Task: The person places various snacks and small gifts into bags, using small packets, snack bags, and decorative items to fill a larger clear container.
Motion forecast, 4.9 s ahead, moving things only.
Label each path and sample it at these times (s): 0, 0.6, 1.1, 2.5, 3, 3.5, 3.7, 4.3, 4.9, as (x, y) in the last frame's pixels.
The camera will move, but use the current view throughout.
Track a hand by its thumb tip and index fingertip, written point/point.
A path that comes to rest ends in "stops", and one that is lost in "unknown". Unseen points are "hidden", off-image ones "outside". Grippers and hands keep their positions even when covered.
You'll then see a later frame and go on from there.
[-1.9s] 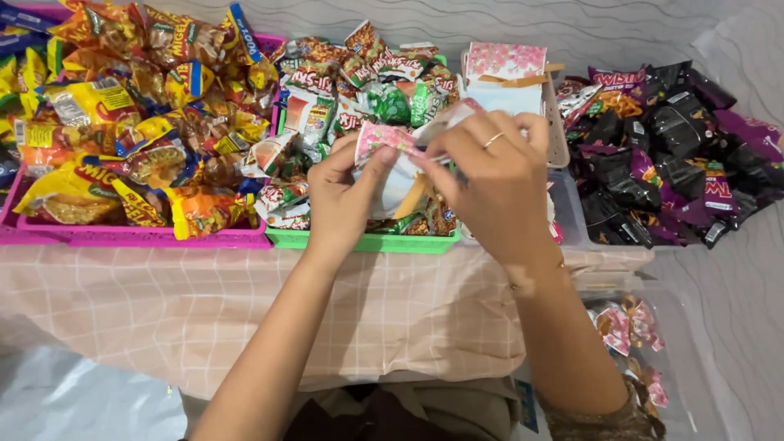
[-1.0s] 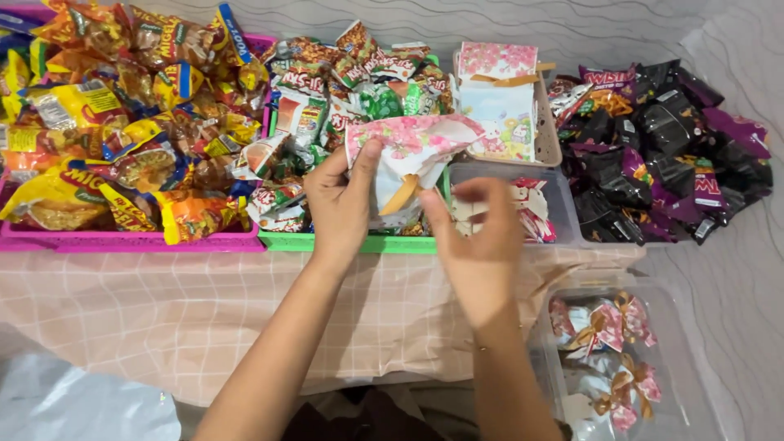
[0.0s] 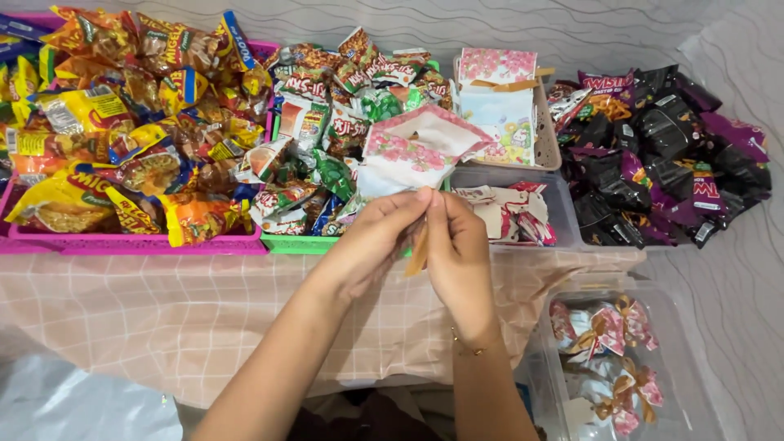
pink floral gift pouch with gold ribbon: (407, 165) (381, 152) (379, 145) (387, 150) (389, 149) (387, 151) (388, 152) (393, 154) (394, 159)
small white gift tag with red string: hidden hidden hidden hidden (445, 195) (427, 208) (400, 226) (403, 218) (391, 230)
left hand: (431, 193)/(437, 215) (390, 155)/(397, 168) (393, 143)/(408, 151) (412, 165)/(425, 160) (415, 164)/(430, 157) (408, 168)/(421, 164) (413, 164)/(428, 165) (408, 160)/(430, 168) (402, 184)/(410, 194)
right hand: (444, 191)/(419, 225) (398, 259)/(391, 291) (418, 257)/(392, 271) (569, 157)/(577, 148) (451, 163)/(449, 154) (415, 179)/(419, 164) (437, 181)/(428, 164) (409, 183)/(417, 171) (429, 174)/(428, 163)

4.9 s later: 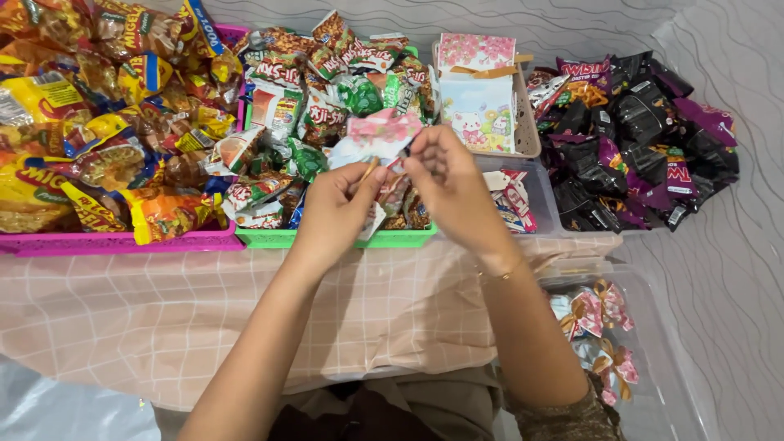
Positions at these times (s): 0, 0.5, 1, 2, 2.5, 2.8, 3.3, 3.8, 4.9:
pink floral gift pouch with gold ribbon: (374, 147) (385, 146) (381, 148) (377, 149) (385, 162) (387, 169) stops
small white gift tag with red string: (372, 220) (400, 205) (372, 207) (384, 192) (388, 199) (391, 203) (389, 202) (384, 205) (409, 207)
left hand: (383, 173)/(391, 183) (371, 184)/(380, 187) (361, 185)/(374, 184) (358, 157)/(377, 147) (387, 162)/(364, 131) (392, 167)/(378, 119) (386, 164)/(374, 163) (374, 165)/(380, 170) (350, 163)/(346, 171)
right hand: (409, 162)/(409, 150) (425, 146)/(417, 137) (422, 146)/(414, 139) (400, 144)/(381, 133) (394, 157)/(369, 138) (394, 158)/(394, 147) (393, 154)/(388, 147) (396, 171)/(385, 159) (428, 153)/(431, 159)

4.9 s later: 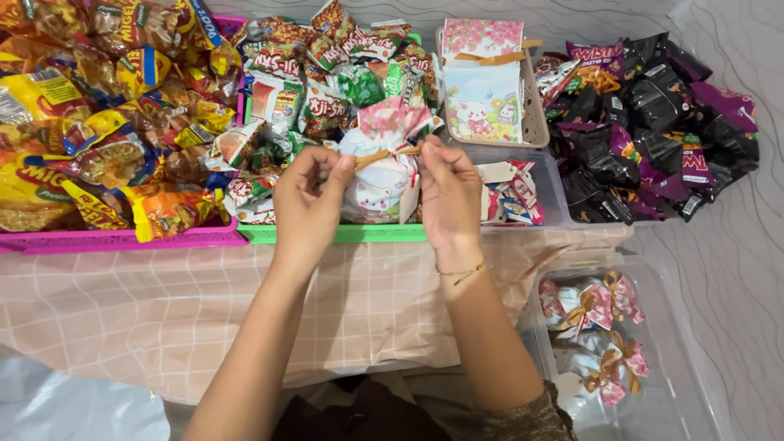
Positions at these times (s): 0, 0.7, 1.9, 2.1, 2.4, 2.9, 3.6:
pink floral gift pouch with gold ribbon: (382, 165) (375, 176) (554, 359) (547, 353) (559, 355) stops
small white gift tag with red string: (409, 202) (361, 236) hidden hidden hidden hidden hidden
tied pink floral gift pouch: (594, 376) (594, 376) (594, 376) (594, 376) (594, 376) (590, 350) (595, 358)
left hand: (347, 159)/(343, 167) (339, 200)/(328, 196) (452, 340)/(454, 309) (448, 343)/(449, 316) (431, 341)/(431, 316) (439, 336)/(442, 321) (427, 327)/(429, 315)
right hand: (428, 147)/(432, 152) (368, 240)/(399, 150) (524, 368)/(543, 365) (518, 361)/(539, 361) (538, 385)/(571, 356) (583, 337)/(587, 365) (593, 354)/(612, 383)

